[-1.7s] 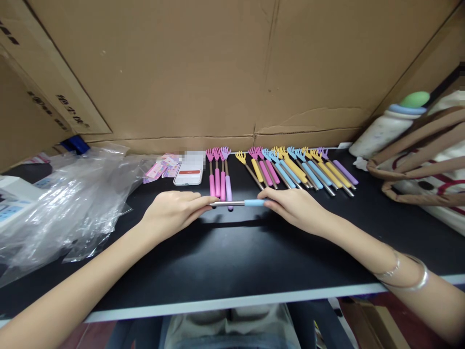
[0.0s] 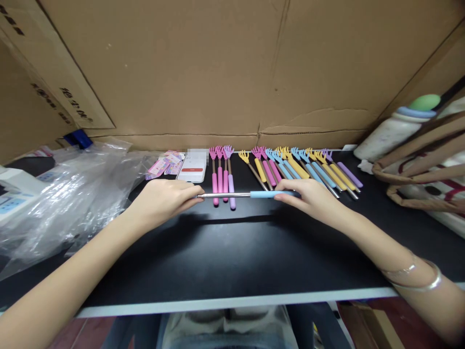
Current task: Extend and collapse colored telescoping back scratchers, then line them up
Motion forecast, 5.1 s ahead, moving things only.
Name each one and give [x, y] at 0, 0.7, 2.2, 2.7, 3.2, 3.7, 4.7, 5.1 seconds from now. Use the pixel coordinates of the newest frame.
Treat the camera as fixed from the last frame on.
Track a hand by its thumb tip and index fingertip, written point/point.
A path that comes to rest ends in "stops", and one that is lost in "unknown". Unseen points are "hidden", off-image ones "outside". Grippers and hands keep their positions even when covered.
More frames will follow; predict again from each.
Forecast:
blue telescoping back scratcher: [237, 195] [237, 196] [238, 200] [238, 203] stops
left hand: [201, 198]/[196, 197] [202, 199]/[198, 196] [206, 204]/[203, 202] [208, 206]/[206, 203] [211, 209]/[209, 205] stops
right hand: [274, 196]/[277, 198] [273, 196]/[273, 197] [271, 200]/[275, 202] [270, 203]/[272, 212] [269, 204]/[271, 203] stops

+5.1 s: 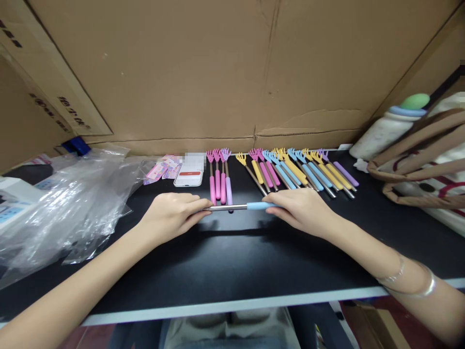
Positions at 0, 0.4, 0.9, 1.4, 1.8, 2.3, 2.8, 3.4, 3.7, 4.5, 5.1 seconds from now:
left hand: [208, 210]/[208, 206] [207, 211]/[208, 207] [208, 209]/[206, 205] [202, 205]/[199, 203] [202, 204]/[199, 202] [203, 207]/[200, 204] [202, 204]/[198, 201] [203, 205]/[199, 203] [204, 205]/[201, 202] stops
right hand: [267, 208]/[266, 205] [264, 209]/[266, 214] [266, 209]/[265, 214] [274, 206]/[278, 213] [270, 203]/[276, 208] [270, 201]/[279, 205] [271, 200]/[277, 201] [270, 201]/[274, 200] [271, 197]/[272, 200] [266, 205]/[268, 218] [263, 209]/[266, 220]

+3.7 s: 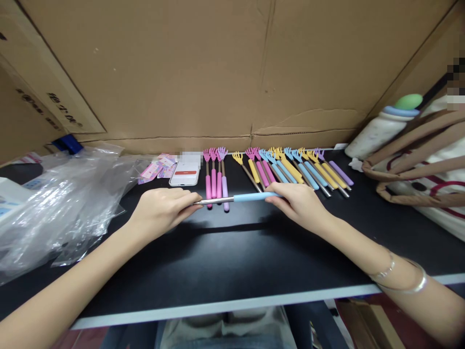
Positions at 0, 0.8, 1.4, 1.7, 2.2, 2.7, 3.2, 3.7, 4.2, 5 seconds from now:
blue telescoping back scratcher: [229, 199] [227, 205] [229, 208] [228, 208] [228, 210] stops
left hand: [199, 205]/[196, 201] [198, 205]/[196, 202] [201, 207]/[198, 203] [202, 209]/[198, 205] [204, 212]/[198, 209] stops
right hand: [266, 196]/[268, 199] [261, 204]/[264, 217] [258, 208]/[262, 219] [258, 207]/[260, 217] [257, 211]/[260, 216] [256, 211]/[259, 217] [256, 213]/[260, 218] [256, 214]/[261, 218] stops

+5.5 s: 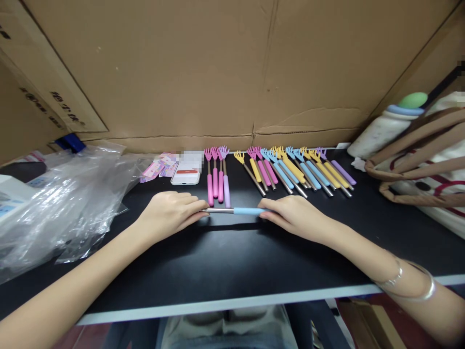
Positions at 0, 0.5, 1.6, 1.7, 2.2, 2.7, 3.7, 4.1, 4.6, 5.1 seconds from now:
right hand: [260, 213]/[265, 216] [267, 204]/[265, 204] [263, 207]/[264, 208] [263, 206]/[264, 208] [263, 208]/[264, 209] [262, 210]/[265, 210] [261, 209]/[262, 212] [260, 209]/[262, 214] [260, 209]/[262, 214] [259, 210]/[261, 220]

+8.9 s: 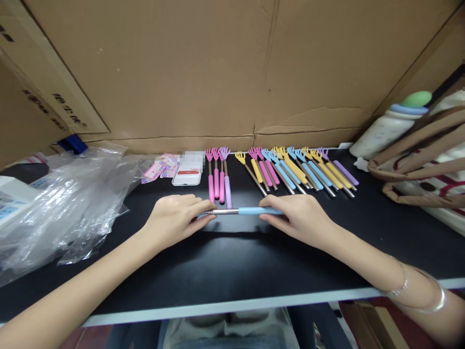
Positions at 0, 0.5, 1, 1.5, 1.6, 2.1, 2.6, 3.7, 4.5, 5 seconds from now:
blue telescoping back scratcher: [235, 211] [237, 203] [240, 199] [240, 203] [240, 203] [240, 205] [240, 206] [239, 206] [239, 203] [245, 218]
left hand: [213, 214]/[211, 208] [207, 206]/[208, 201] [207, 206]/[206, 197] [206, 208]/[206, 201] [206, 209]/[206, 202] [207, 211]/[208, 203] [208, 211]/[208, 204] [207, 210]/[207, 203] [202, 203]/[215, 196] [219, 220]/[228, 212]
right hand: [262, 214]/[263, 209] [267, 205]/[269, 200] [274, 199]/[276, 195] [271, 203]/[273, 200] [271, 204]/[273, 201] [271, 206]/[274, 204] [270, 207]/[274, 206] [267, 207]/[269, 208] [267, 204]/[269, 209] [259, 225]/[256, 216]

